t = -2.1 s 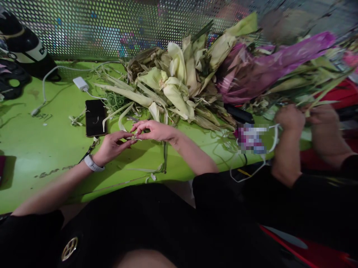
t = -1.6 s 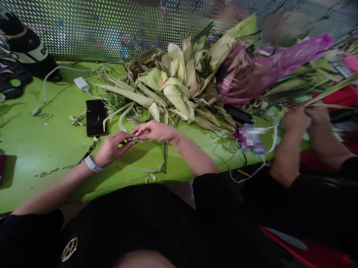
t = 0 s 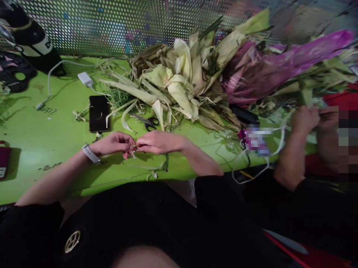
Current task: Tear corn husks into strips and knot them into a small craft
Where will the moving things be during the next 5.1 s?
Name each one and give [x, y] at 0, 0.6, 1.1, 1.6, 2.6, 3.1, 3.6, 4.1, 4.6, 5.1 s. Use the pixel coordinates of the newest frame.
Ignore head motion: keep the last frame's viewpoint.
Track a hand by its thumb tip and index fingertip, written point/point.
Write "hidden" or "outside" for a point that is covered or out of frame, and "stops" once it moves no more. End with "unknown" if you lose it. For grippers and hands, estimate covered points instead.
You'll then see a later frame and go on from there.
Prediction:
small knotted corn husk craft: [133, 150] [133, 136] [135, 118] [138, 114] [138, 111] [140, 116] [143, 116] [144, 112] [142, 112] [101, 95]
left hand: [135, 149]/[136, 151] [132, 135]/[135, 131] [138, 128]/[145, 127] [141, 125]/[143, 117] [137, 117]/[140, 120] [145, 122]/[146, 128] [146, 123]/[148, 126] [143, 122]/[146, 126] [140, 119]/[141, 125] [101, 107]/[105, 111]
right hand: [139, 151]/[140, 152] [138, 140]/[141, 145] [139, 124]/[137, 129] [141, 125]/[137, 125] [136, 130]/[133, 128] [141, 115]/[137, 115] [143, 115]/[140, 114] [143, 120]/[141, 109] [143, 118]/[142, 107] [161, 105]/[160, 104]

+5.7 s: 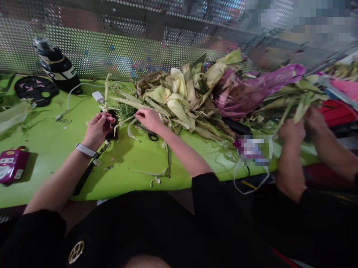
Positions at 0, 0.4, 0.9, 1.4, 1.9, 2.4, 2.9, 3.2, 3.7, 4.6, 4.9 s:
small knotted corn husk craft: [105, 107] [100, 107] [114, 106] [127, 110] [117, 110] [106, 108] [100, 108] [101, 108] [102, 110] [126, 123] [127, 124]
black-handled scissors: [148, 133] [148, 133] [148, 133] [148, 133] [148, 133] [149, 131] [146, 132] [132, 129] [131, 129] [148, 142] [148, 142]
left hand: [107, 113]/[108, 117] [103, 114]/[104, 117] [118, 114]/[116, 117] [127, 117]/[126, 119] [116, 118]/[117, 119] [104, 117]/[107, 119] [97, 118]/[99, 118] [100, 118]/[101, 120] [101, 120]/[101, 121] [127, 127]/[127, 131] [128, 129]/[128, 133]
right hand: [135, 116]/[136, 118] [125, 104]/[129, 107] [126, 99]/[133, 104] [134, 106]/[137, 110] [141, 119]/[143, 123] [155, 137]/[157, 135] [145, 137]/[147, 139] [133, 125]/[134, 139] [128, 133]/[135, 138] [133, 133]/[133, 135] [137, 131]/[136, 134]

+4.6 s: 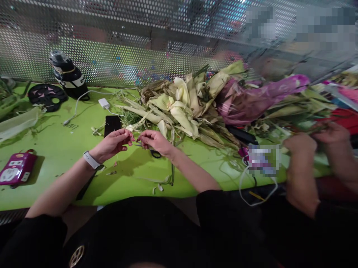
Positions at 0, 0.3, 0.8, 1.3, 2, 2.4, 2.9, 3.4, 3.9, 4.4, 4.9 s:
small knotted corn husk craft: [131, 130] [131, 130] [131, 133] [135, 139] [144, 142] [133, 137] [137, 140] [137, 131] [139, 133] [140, 135] [136, 135]
left hand: [132, 133]/[131, 137] [132, 135]/[132, 139] [132, 137]/[131, 139] [133, 142]/[132, 146] [137, 147]/[138, 154] [132, 136]/[130, 142] [136, 146]/[137, 151] [133, 134]/[133, 140] [138, 137]/[137, 140] [136, 136]/[136, 139] [135, 137]/[136, 137]
right hand: [137, 139]/[137, 141] [141, 137]/[140, 140] [138, 143]/[139, 147] [140, 142]/[142, 146] [144, 139]/[143, 140] [135, 143]/[137, 146] [137, 139]/[141, 142] [139, 137]/[141, 141] [142, 137]/[143, 140] [144, 133]/[147, 135] [135, 141]/[138, 139]

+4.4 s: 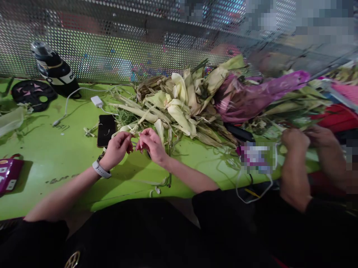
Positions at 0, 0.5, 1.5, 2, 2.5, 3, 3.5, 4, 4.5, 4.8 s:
small knotted corn husk craft: [135, 137] [131, 137] [132, 138] [133, 140] [132, 139] [133, 138] [136, 141] [138, 142] stops
left hand: [131, 138]/[131, 141] [130, 139]/[131, 139] [131, 141]/[133, 140] [131, 141]/[133, 141] [130, 142]/[133, 142] [133, 141]/[133, 144] [134, 146]/[134, 148] [136, 148]/[135, 151] stops
right hand: [139, 135]/[142, 137] [130, 143]/[133, 141] [130, 143]/[134, 147] [133, 138]/[136, 148] [131, 139]/[134, 148] [133, 140]/[139, 147] [137, 135]/[138, 141] [136, 134]/[140, 143] [139, 134]/[142, 142] [140, 134]/[143, 143]

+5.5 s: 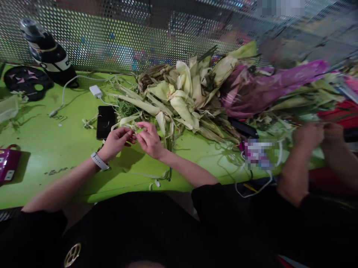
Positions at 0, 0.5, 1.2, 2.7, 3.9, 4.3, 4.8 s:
small knotted corn husk craft: [136, 132] [135, 131] [139, 133] [132, 135] [136, 139] [135, 140] [137, 144]
left hand: [135, 132]/[134, 136] [134, 133]/[134, 134] [135, 139]/[137, 139] [130, 139]/[130, 140] [133, 145]/[134, 147] [133, 146]/[133, 149] [135, 151]/[134, 155]
right hand: [137, 136]/[137, 139] [135, 138]/[134, 141] [143, 127]/[144, 133] [138, 140]/[133, 132] [136, 132]/[138, 135] [133, 134]/[136, 137] [133, 133]/[138, 137]

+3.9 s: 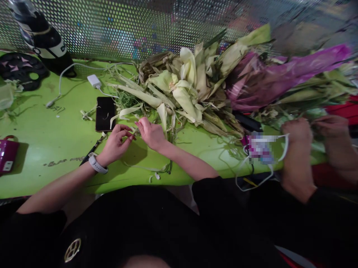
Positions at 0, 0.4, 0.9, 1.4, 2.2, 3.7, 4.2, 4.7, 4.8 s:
small knotted corn husk craft: [135, 131] [134, 133] [137, 136] [136, 139] [137, 138] [134, 137] [134, 134] stops
left hand: [133, 137]/[133, 139] [132, 139]/[133, 141] [134, 144]/[134, 147] [135, 144]/[134, 148] [137, 145]/[135, 150] [135, 145]/[133, 150] [130, 141]/[132, 142] stops
right hand: [136, 124]/[138, 127] [133, 126]/[136, 130] [133, 125]/[138, 130] [132, 129]/[137, 133] [133, 128]/[139, 133] [134, 137]/[137, 137] [132, 133]/[137, 134] [134, 133]/[135, 131] [135, 131]/[136, 129]

